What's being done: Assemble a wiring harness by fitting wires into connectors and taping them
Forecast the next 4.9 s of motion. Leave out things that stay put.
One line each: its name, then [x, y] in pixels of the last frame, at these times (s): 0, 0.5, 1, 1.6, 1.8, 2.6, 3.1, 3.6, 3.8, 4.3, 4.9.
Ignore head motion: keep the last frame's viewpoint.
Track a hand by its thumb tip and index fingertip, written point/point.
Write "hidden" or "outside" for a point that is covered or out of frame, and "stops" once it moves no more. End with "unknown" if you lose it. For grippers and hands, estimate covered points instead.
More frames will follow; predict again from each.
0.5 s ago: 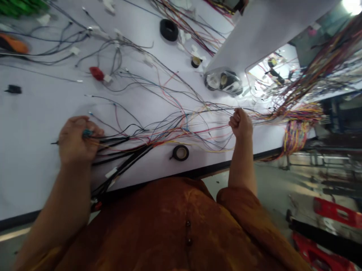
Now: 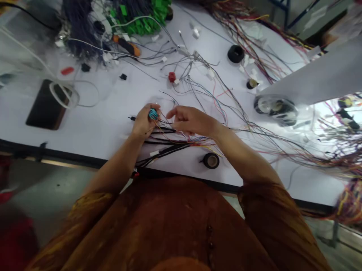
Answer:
blue connector with attached wires: [153, 114] [153, 112] [156, 113] [156, 114] [155, 113] [152, 113] [144, 108] [133, 110] [135, 106] [146, 109] [145, 110]
left hand: [151, 102]/[156, 109] [150, 99]/[157, 107] [152, 105]/[159, 108] [159, 108]/[164, 110] [160, 110]/[164, 110] [150, 103]/[156, 108] [151, 108]/[148, 105] [145, 108]/[141, 107] [149, 103]/[146, 101] [145, 97]/[148, 102] [142, 96]/[148, 104]
right hand: [172, 126]/[168, 121] [162, 113]/[165, 115] [164, 117]/[165, 122] [164, 117]/[165, 122] [163, 118]/[166, 123] [163, 114]/[164, 115] [158, 119]/[158, 125] [169, 123]/[168, 129] [169, 123]/[169, 130] [204, 96]/[202, 99] [220, 62]/[215, 64]

